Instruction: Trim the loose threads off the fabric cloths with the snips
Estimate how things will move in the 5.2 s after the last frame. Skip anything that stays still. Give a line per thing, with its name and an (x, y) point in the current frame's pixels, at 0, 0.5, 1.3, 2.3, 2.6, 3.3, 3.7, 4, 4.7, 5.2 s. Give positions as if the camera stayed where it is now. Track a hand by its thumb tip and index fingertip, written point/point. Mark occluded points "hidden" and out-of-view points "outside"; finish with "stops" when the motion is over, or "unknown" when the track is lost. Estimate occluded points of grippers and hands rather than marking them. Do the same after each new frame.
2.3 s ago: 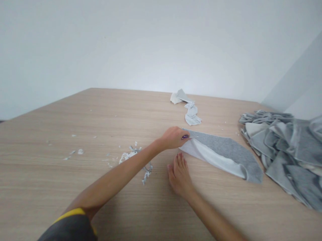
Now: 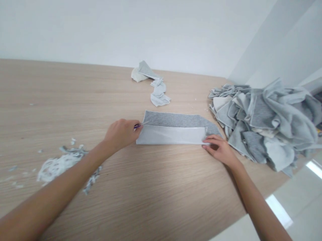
purple thread snips: (139, 126) (142, 128) (143, 129) (141, 127) (141, 130) (139, 129) (139, 132) (161, 129) (208, 121) (206, 124)
left hand: (142, 127)/(138, 129) (144, 128)/(140, 131) (145, 130)/(143, 131) (144, 128)/(143, 131) (145, 131)/(142, 135) (144, 130)/(141, 135) (144, 133)/(141, 139) unknown
right hand: (204, 147)/(203, 144) (206, 140)/(202, 139) (211, 133)/(208, 135) (109, 173)/(106, 174) (169, 148)/(155, 143) (210, 136)/(208, 135) (217, 130)/(213, 131) (217, 128)/(211, 130) (221, 127)/(213, 130) (217, 130)/(214, 131)

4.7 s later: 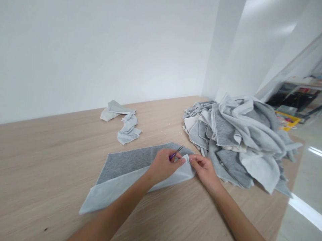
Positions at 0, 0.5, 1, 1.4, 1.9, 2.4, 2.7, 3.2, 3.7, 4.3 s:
purple thread snips: (175, 153) (174, 157) (176, 159) (178, 163) (181, 162) (183, 163) stops
gray cloth with white underside: (138, 173) (137, 171) (138, 168) (139, 168) (141, 167) (143, 165) (144, 166) stops
left hand: (186, 159)/(181, 164) (183, 163)/(181, 168) (181, 160)/(184, 152) (183, 166)/(186, 155) stops
right hand: (189, 158)/(185, 162) (186, 163)/(185, 163) (187, 163)/(186, 163) (187, 163)/(187, 163) (186, 165)/(187, 163) (186, 165)/(186, 164) (186, 166)/(187, 165) (186, 165)/(187, 165) (188, 164)/(188, 164) (189, 164)/(189, 164)

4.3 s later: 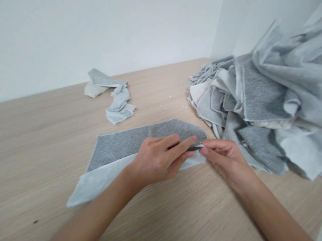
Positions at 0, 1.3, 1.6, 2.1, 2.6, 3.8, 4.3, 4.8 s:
purple thread snips: (192, 149) (192, 148) (191, 148) (192, 147) (192, 148) (170, 139) (173, 159) (176, 167)
gray cloth with white underside: (134, 155) (134, 154) (135, 154) (135, 154) (134, 154) (132, 156) (136, 147) (137, 147)
left hand: (191, 154)/(195, 140) (192, 154)/(196, 142) (191, 154)/(195, 141) (191, 154)/(196, 142) (192, 153)/(196, 142) (180, 145)/(185, 134) (182, 166)/(191, 158) (182, 174)/(190, 167)
right hand: (200, 151)/(199, 149) (199, 152)/(199, 149) (199, 153)/(200, 148) (200, 153)/(200, 150) (198, 152)/(198, 149) (200, 155)/(195, 157) (204, 162)/(197, 160) (201, 166)/(193, 163)

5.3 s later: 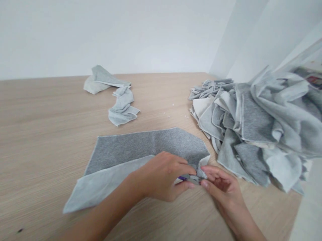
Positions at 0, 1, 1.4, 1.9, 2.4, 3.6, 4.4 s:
purple thread snips: (186, 179) (208, 182) (204, 176) (202, 179) (203, 177) (207, 182) (203, 181)
gray cloth with white underside: (141, 158) (150, 162) (154, 159) (157, 157) (160, 156) (161, 160) (157, 162)
left hand: (191, 186)/(193, 183) (206, 188)/(214, 175) (205, 187)/(218, 177) (204, 187)/(217, 180) (206, 188)/(219, 180) (206, 185)/(214, 178) (206, 183)/(211, 175)
right hand: (202, 182)/(202, 169) (214, 188)/(214, 176) (217, 188)/(217, 177) (218, 189)/(218, 179) (220, 189)/(220, 179) (220, 187)/(221, 178) (217, 186)/(218, 177)

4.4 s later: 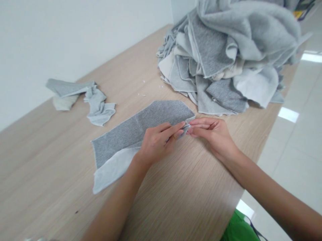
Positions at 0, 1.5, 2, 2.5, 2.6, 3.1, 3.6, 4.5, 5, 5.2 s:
purple thread snips: (179, 133) hidden hidden outside outside outside outside (88, 223) (83, 221) (77, 221)
gray cloth with white underside: (139, 136) (129, 150) (129, 150) (129, 150) (129, 150) (143, 140) (131, 151) (118, 155) (112, 155) (107, 158)
right hand: (188, 130)/(189, 124) (91, 236)/(86, 227) outside (126, 197)/(100, 205) (126, 178)/(115, 176) (97, 182)/(96, 175) (91, 190)/(94, 185) (102, 204)/(103, 205) (107, 197)/(95, 208) (106, 200)/(91, 215)

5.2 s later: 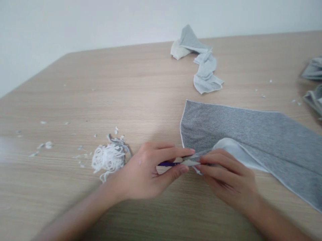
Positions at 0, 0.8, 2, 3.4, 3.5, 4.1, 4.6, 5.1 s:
purple thread snips: (179, 163) (176, 168) (175, 166) (180, 153) (188, 151) (171, 197) (162, 196) (171, 208)
gray cloth with white underside: (252, 139) (247, 136) (255, 146) (258, 148) (257, 147) (266, 158) (265, 161) (269, 166)
left hand: (186, 167)/(196, 154) (180, 173)/(191, 165) (177, 174)/(187, 166) (186, 162)/(192, 146) (194, 165)/(196, 146) (170, 181)/(186, 189) (162, 181)/(183, 182) (173, 220)/(194, 200)
right hand: (204, 169)/(196, 172) (207, 169)/(207, 175) (203, 170)/(205, 182) (201, 187)/(193, 182) (202, 184)/(193, 179) (215, 177)/(199, 174) (195, 202)/(195, 188) (193, 207)/(191, 199)

